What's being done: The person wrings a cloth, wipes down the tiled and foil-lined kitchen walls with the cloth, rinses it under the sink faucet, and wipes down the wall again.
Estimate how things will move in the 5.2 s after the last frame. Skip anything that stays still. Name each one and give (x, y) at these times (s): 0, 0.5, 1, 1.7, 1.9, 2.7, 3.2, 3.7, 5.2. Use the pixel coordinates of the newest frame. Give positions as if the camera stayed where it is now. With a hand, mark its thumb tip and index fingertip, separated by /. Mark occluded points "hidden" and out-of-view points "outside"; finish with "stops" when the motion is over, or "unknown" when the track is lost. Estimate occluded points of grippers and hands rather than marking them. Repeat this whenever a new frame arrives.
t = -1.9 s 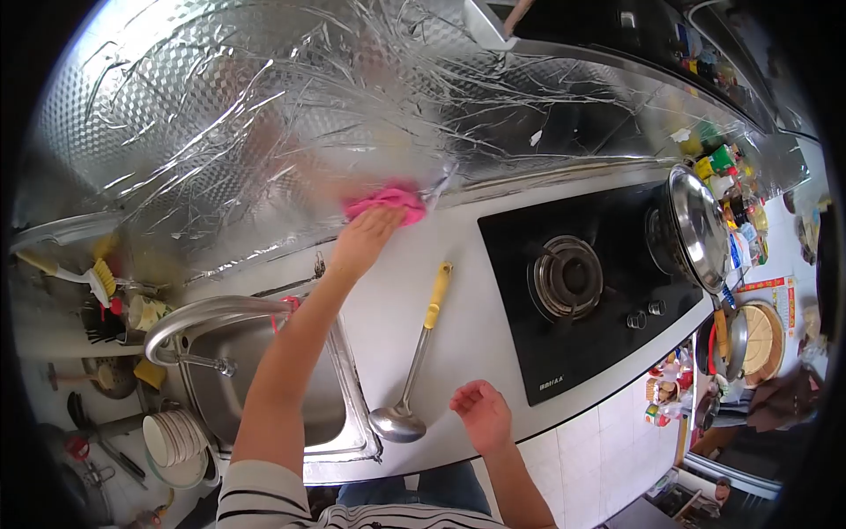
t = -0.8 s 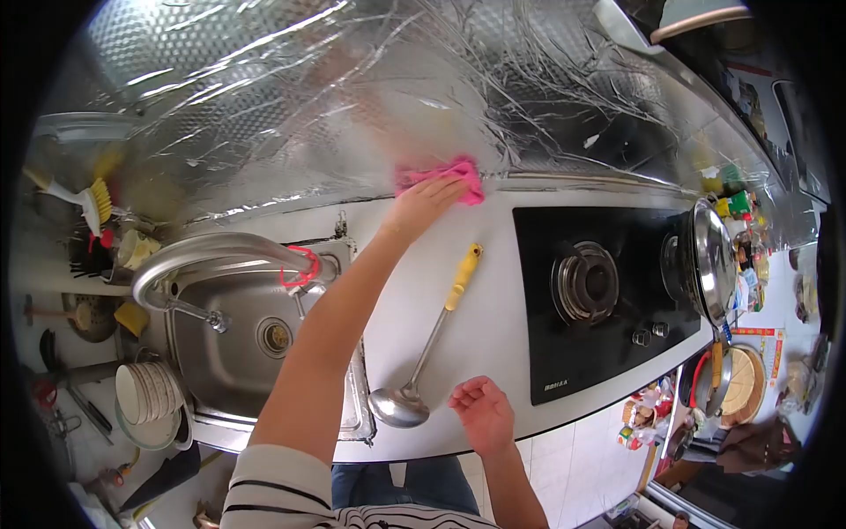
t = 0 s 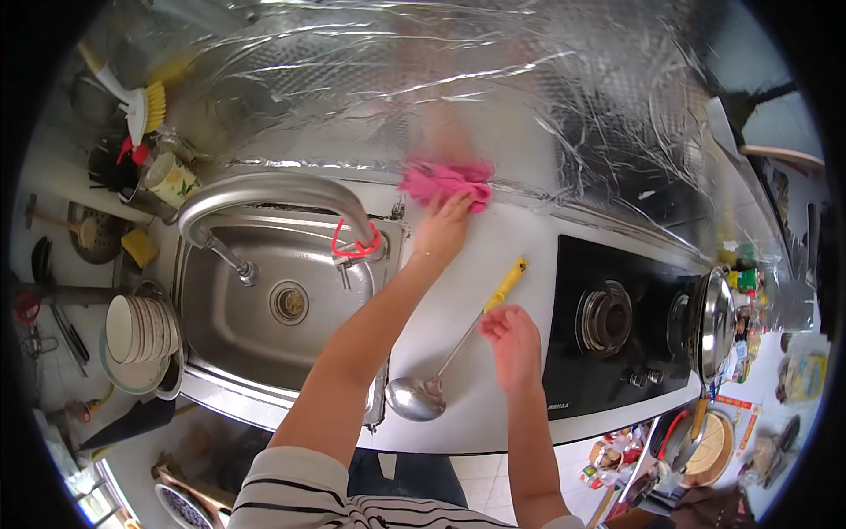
pink cloth: (447, 185) (409, 180) (309, 178) (278, 155) (289, 144) (243, 153) (236, 148) (187, 101) (117, 220)
left hand: (464, 223)/(466, 206) (355, 304)/(368, 292) (341, 182)/(335, 165) (282, 143)/(268, 147) (318, 143)/(305, 130) (234, 145)/(232, 151) (231, 138)/(223, 143) (186, 84)/(187, 91) (115, 220)/(111, 199)
right hand: (514, 312)/(500, 312) (429, 189)/(427, 186) (363, 154)/(346, 171) (503, 287)/(483, 282) (494, 284)/(474, 279) (494, 295)/(476, 291) (490, 311)/(473, 308) (499, 328)/(482, 324) (310, 346)/(304, 341)

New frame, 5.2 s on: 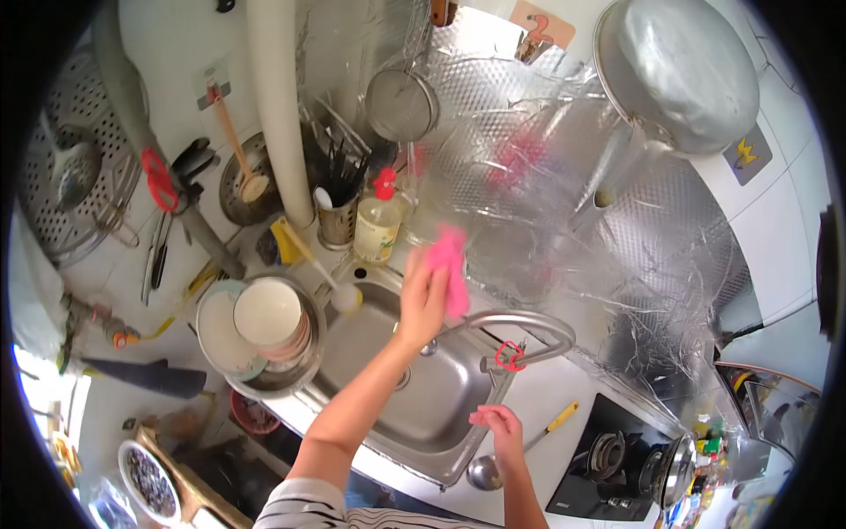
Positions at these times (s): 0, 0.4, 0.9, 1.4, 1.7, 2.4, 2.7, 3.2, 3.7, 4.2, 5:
pink cloth: (447, 270) (455, 187) (524, 112) (553, 99) (533, 169) (534, 80) (493, 166) (480, 67) (477, 105) outside (524, 10)
left hand: (443, 267)/(448, 249) (483, 201)/(457, 163) (568, 151)/(545, 93) (587, 129)/(593, 87) (541, 192)/(570, 174) (560, 120)/(577, 82) (515, 197)/(523, 159) (508, 76)/(484, 35) (498, 110)/(484, 75) (556, 16)/outside (557, 27)/outside
right hand: (492, 414)/(481, 410) (488, 418)/(478, 415) (477, 420)/(467, 417) (457, 418)/(449, 416) (466, 413)/(457, 411) (553, 361)/(543, 356) (547, 380)/(536, 375) (544, 397)/(533, 394) (517, 387)/(508, 383) (515, 402)/(504, 399) (513, 410)/(502, 406)

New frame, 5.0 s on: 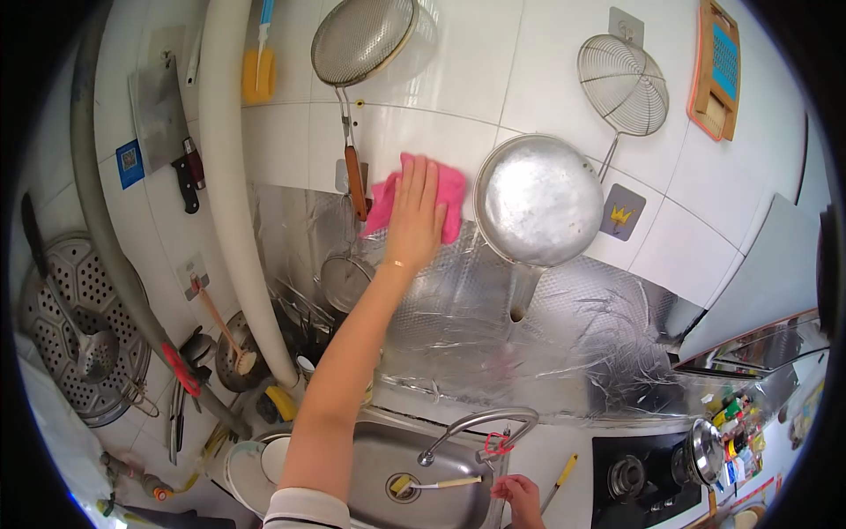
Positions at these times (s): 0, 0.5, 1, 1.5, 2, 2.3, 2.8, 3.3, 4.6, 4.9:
pink cloth: (416, 198) (433, 173) (484, 82) (485, 34) (425, 145) (424, 188) (428, 225) (433, 298) (408, 282) (416, 291)
left hand: (443, 202)/(433, 161) (466, 182)/(463, 140) (514, 98)/(528, 63) (529, 42)/(521, 4) (464, 158)/(454, 112) (461, 205)/(461, 157) (457, 240)/(476, 205) (444, 312)/(469, 289) (430, 268)/(389, 244) (447, 283)/(398, 260)
right hand: (506, 479)/(497, 480) (504, 482)/(496, 482) (562, 354)/(565, 349) (528, 335)/(555, 309) (540, 366)/(551, 350) (536, 389)/(543, 373) (530, 405)/(533, 389) (527, 428)/(526, 416) (524, 453)/(519, 449) (522, 453)/(516, 448)

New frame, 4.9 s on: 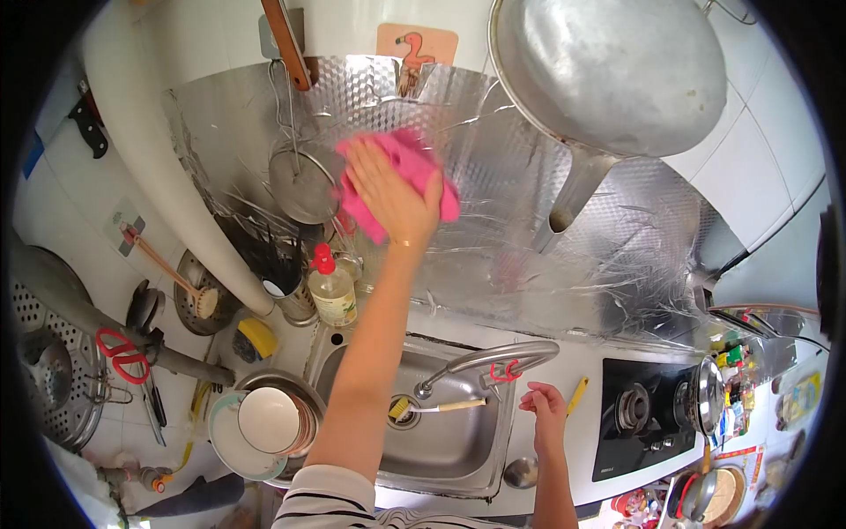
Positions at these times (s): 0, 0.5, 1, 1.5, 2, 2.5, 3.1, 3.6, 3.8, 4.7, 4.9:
pink cloth: (395, 184) (430, 198) (431, 278) (475, 231) (454, 301) (409, 285) (407, 219) (375, 193) (375, 224) (377, 248) (378, 253)
yellow and white long-handled dish brush: (438, 407) (438, 407) (438, 407) (439, 405) (440, 410) (483, 436) (471, 333) (419, 200) (418, 195) (410, 192) (407, 196)
left hand: (441, 170)/(365, 141) (482, 198)/(444, 152) (452, 291)/(466, 276) (502, 246)/(526, 220) (468, 318)/(484, 307) (411, 305)/(421, 301) (438, 240)/(450, 200) (419, 191)/(364, 167) (413, 219)/(361, 200) unknown
right hand: (536, 393)/(529, 386) (487, 424)/(478, 420) (440, 417)/(435, 428) (435, 403)/(436, 409) (435, 403)/(437, 408) (478, 433)/(480, 436) (461, 338)/(462, 332) (411, 194)/(420, 202) (408, 193)/(417, 200) (395, 180)/(415, 194) (392, 181)/(413, 195)

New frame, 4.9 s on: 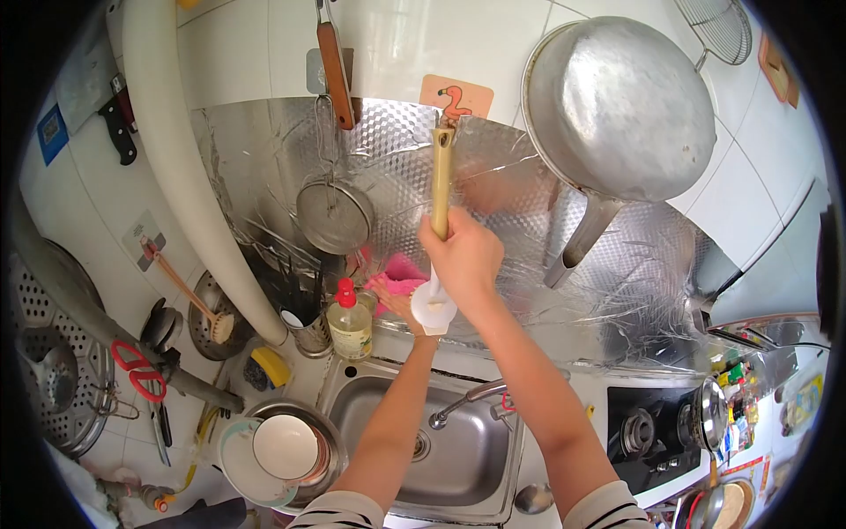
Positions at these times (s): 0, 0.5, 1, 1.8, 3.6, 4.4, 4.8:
pink cloth: (399, 288) (416, 299) (424, 321) (583, 435) (645, 273) (586, 308) (599, 309)
yellow and white long-handled dish brush: (439, 235) (436, 227) (417, 230) stops
left hand: (440, 287)/(386, 278) (428, 297)/(389, 296) (438, 318)/(424, 307) (606, 414)/(596, 411) (431, 486)/(426, 486) stops
right hand: (427, 221)/(444, 235) (411, 232)/(450, 232) (476, 354)/(489, 361) (596, 435)/(583, 406) (636, 275)/(632, 251) (567, 323)/(557, 309) (579, 320)/(570, 305)

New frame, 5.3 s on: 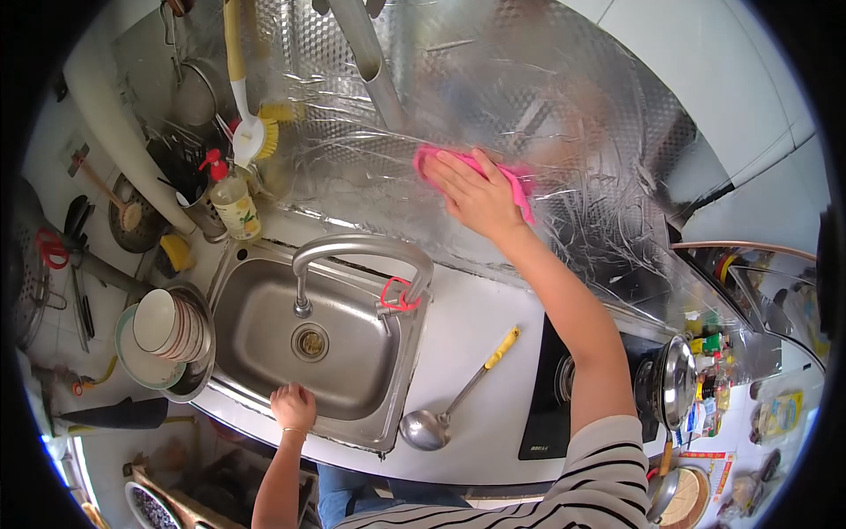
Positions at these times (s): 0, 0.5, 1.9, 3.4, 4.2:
pink cloth: (476, 181) (470, 163) (436, 164) (470, 187) (502, 173)
right hand: (457, 193)/(434, 168) (449, 174)/(433, 148) (416, 183)/(392, 147) (456, 205)/(437, 175) (484, 189)/(464, 156)

